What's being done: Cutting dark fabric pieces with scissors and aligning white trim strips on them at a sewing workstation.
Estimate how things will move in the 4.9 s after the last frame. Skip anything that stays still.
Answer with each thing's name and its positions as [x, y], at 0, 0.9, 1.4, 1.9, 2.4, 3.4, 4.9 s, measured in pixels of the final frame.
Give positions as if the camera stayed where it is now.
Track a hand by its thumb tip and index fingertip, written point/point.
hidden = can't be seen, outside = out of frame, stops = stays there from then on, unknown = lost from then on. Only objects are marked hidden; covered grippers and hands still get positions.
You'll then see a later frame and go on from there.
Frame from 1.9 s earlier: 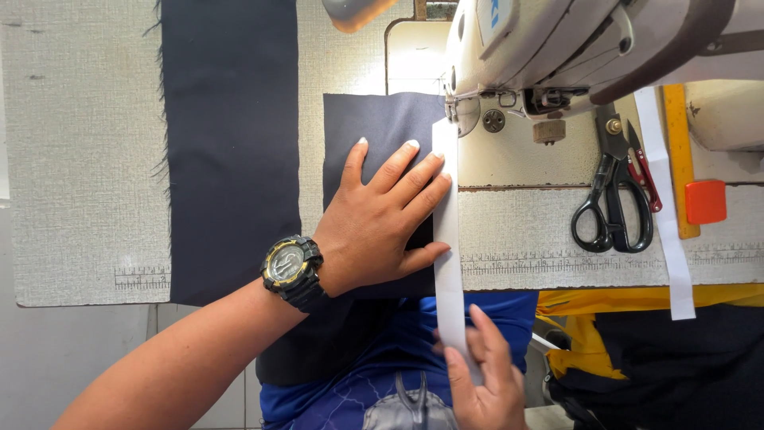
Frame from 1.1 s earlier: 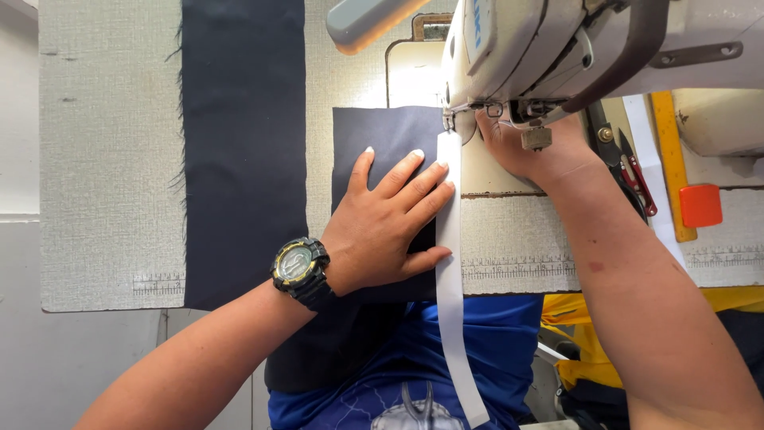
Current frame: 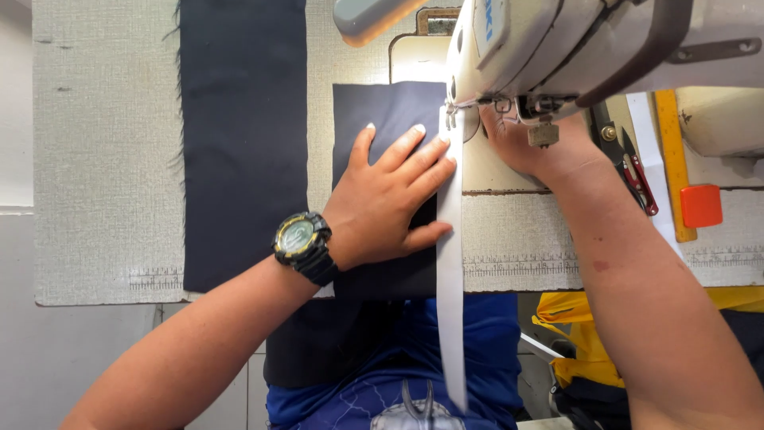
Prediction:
dark fabric panel: [384, 265] [395, 294] [404, 274] [389, 252] [385, 243] [389, 212] [381, 153]
white trim strip: [450, 251] [466, 282] [474, 268] [455, 253] [451, 246] [453, 217] [442, 158]
left hand: [448, 229]/[451, 161] [439, 309]/[452, 291] [460, 342]/[459, 327] [427, 299]/[439, 279] [437, 283]/[434, 268] [449, 228]/[448, 198] [433, 211]/[428, 199]
right hand: [482, 102]/[487, 76] [453, 391]/[448, 377] [468, 296]/[489, 272] [472, 299]/[464, 276] [460, 299]/[450, 279] [466, 273]/[458, 259] [464, 262]/[455, 238]

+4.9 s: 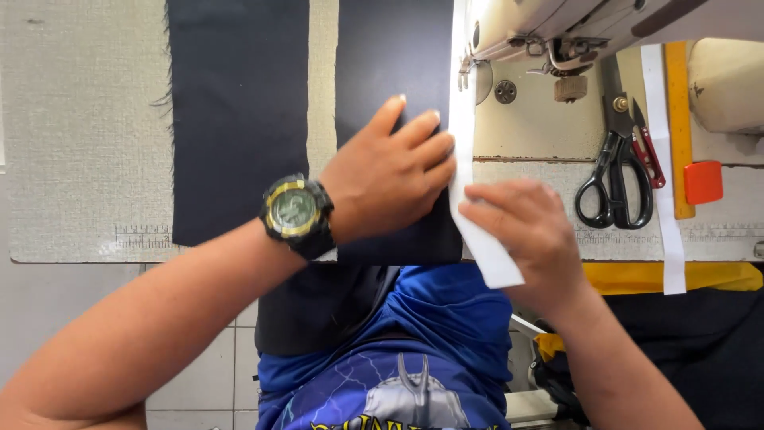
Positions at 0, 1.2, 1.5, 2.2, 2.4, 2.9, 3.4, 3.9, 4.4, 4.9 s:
dark fabric panel: [394, 113] [397, 96] [398, 99] [399, 27] outside outside outside outside stops
dark fabric panel with frayed edge: [239, 90] [239, 90] [239, 90] [239, 90] [239, 90] [239, 90] [239, 90] [239, 90] [201, 127] [333, 252]
white trim strip: [462, 119] [467, 67] [469, 73] [460, 4] outside outside outside outside stops
left hand: [443, 180]/[438, 167] [438, 182]/[449, 150] [438, 227]/[449, 201] [437, 169]/[460, 143] [436, 143]/[456, 116] [442, 133]/[455, 107] [442, 96]/[459, 60] [362, 42]/outside [258, 190]/[218, 129] [379, 287]/[356, 210]
right hand: [473, 233]/[465, 208] [469, 207]/[464, 193] [465, 219]/[463, 215] [454, 168]/[463, 153] [458, 136]/[466, 122] [464, 133]/[469, 108] [465, 138]/[474, 108] [453, 144]/[470, 110] [450, 147]/[463, 116] [631, 187]/[636, 178]

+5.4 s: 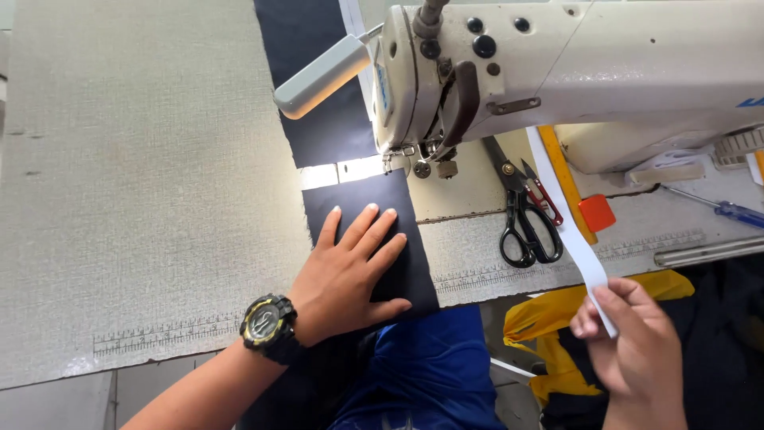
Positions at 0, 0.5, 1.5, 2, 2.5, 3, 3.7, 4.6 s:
dark fabric panel with frayed edge: [364, 311] [361, 318] [355, 319] [354, 316] [346, 325] [345, 322] [346, 305] [340, 286]
white trim strip: [571, 233] [419, 335] [420, 302] [419, 304] [406, 311] [406, 307] [403, 287] [398, 270]
left hand: [405, 307]/[400, 239] [404, 308]/[400, 242] [402, 293]/[400, 234] [413, 293]/[400, 225] [402, 302]/[390, 229] [401, 300]/[390, 226] [399, 281]/[389, 208] [396, 297]/[393, 248]
right hand: [594, 294]/[599, 290] outside [436, 415]/[441, 425] [432, 420]/[434, 425] [423, 378]/[416, 389] [423, 378]/[414, 384] [423, 369]/[410, 375] [427, 386]/[421, 368]

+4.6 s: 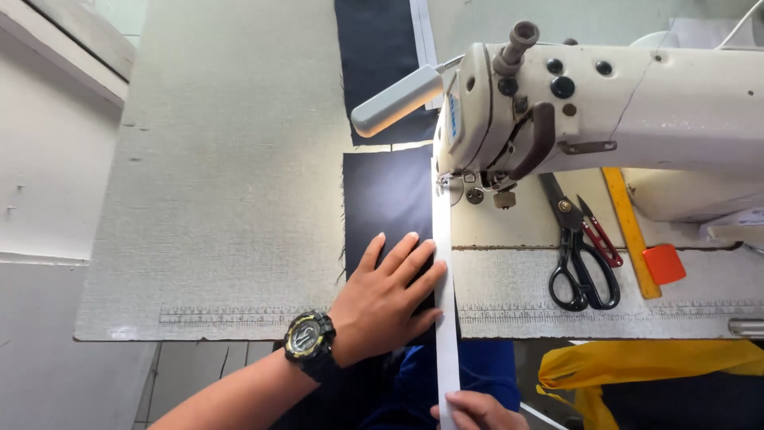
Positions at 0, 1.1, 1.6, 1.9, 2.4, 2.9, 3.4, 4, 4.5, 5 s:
dark fabric panel with frayed edge: [389, 293] [390, 293] [383, 288] [385, 279] [388, 231] [386, 234] [386, 224] [392, 189] stops
white trim strip: [444, 287] [456, 296] [440, 295] [441, 285] [438, 238] [436, 237] [438, 229] [441, 192] [439, 177] [438, 180]
left hand: [438, 314]/[442, 265] [421, 355]/[427, 299] [426, 332]/[427, 319] [429, 299]/[431, 277] [425, 266]/[428, 232] [412, 358]/[423, 327] [430, 301]/[434, 284] [438, 258]/[435, 243] [431, 274]/[430, 258] [427, 315]/[435, 292]
right hand: [456, 411]/[451, 391] [461, 333]/[458, 313] [437, 339]/[436, 326] [434, 331]/[435, 318] [433, 291]/[431, 275] [457, 321]/[450, 307] [454, 344]/[437, 319] [440, 288]/[440, 274] [448, 287]/[443, 277] [440, 314]/[438, 296]

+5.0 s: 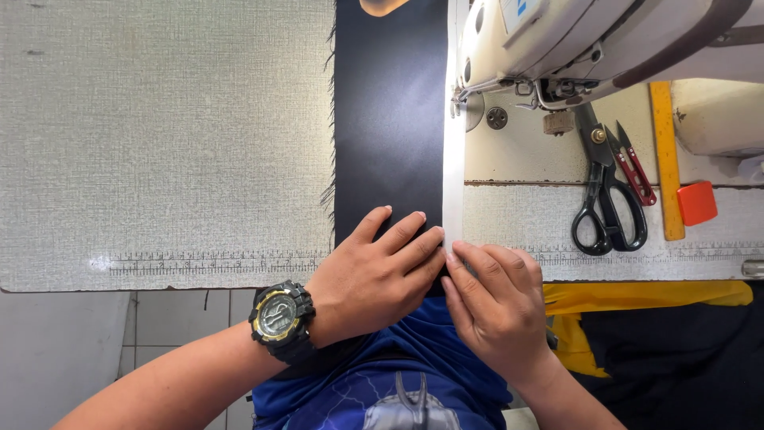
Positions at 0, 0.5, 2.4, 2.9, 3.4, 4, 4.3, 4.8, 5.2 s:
dark fabric panel with frayed edge: [389, 119] [387, 96] [388, 9] outside [67, 78] [210, 238] [154, 188] [152, 232] [153, 243]
white trim strip: [454, 107] [452, 72] outside outside [10, 10] [176, 164] [107, 129] [82, 198] [83, 213]
large black scissors: [603, 177] [603, 177] [603, 177] [603, 177] [603, 177] [597, 197] [615, 220] [352, 346] [311, 340]
left hand: [431, 277]/[441, 251] [426, 221]/[433, 201] [451, 34]/outside [402, 25]/outside [82, 46]/[4, 7] [319, 264]/[284, 188] [235, 193]/[185, 123] [223, 226]/[147, 173] [228, 236]/[151, 186]
right hand: [447, 276]/[445, 256] [455, 221]/[453, 199] unknown

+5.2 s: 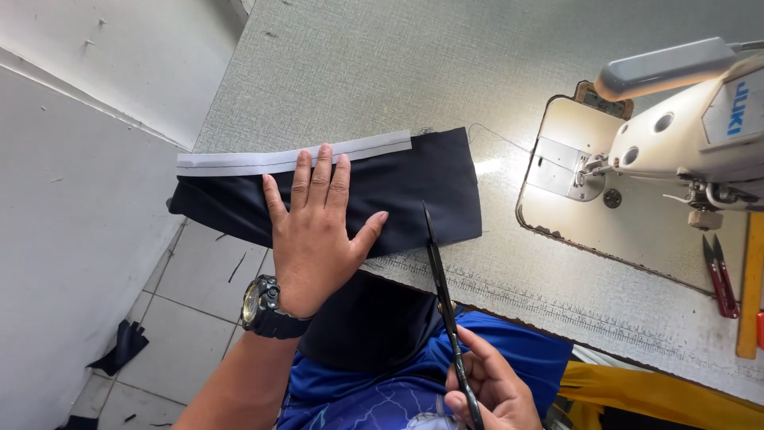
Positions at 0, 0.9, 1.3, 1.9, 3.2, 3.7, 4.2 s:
dark fabric panel with frayed edge: [328, 201] [333, 213] [336, 219] [279, 176] [305, 40] [336, 152] [356, 232]
white trim strip: [292, 160] [298, 174] [300, 180] [283, 120] outside [366, 104] [406, 241]
large black scissors: [449, 320] [440, 289] [438, 275] [472, 282] hidden hidden [498, 293]
left hand: [386, 214]/[345, 156] [389, 233]/[350, 171] [389, 242]/[349, 178] [345, 187]/[305, 124] [342, 56]/[302, 1] [385, 107]/[323, 42] [427, 107]/[392, 40]
right hand: [449, 397]/[460, 327] [434, 366]/[450, 302] [428, 343]/[444, 283] [461, 354]/[480, 287] unknown

